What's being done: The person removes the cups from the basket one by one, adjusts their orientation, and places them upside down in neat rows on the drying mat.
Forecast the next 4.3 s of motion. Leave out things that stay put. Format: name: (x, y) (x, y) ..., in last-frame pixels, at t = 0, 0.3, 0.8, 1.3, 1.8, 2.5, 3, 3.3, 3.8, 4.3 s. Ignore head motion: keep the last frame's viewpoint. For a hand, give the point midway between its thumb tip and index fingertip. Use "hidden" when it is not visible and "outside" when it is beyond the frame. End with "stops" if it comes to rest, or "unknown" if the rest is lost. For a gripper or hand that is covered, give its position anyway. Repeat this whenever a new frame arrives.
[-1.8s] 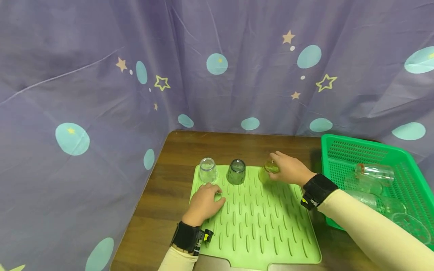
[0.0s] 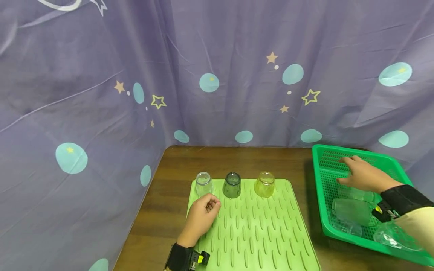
pale green glass: (355, 193) (357, 185) (354, 187) (350, 188) (347, 186) (348, 186) (348, 186) (348, 186) (349, 176) (314, 174)
left hand: (224, 205) (223, 202) (219, 211) (222, 210) (224, 212) (228, 214) (229, 215) (232, 212) (232, 210) (233, 203)
right hand: (343, 173) (358, 179) unknown

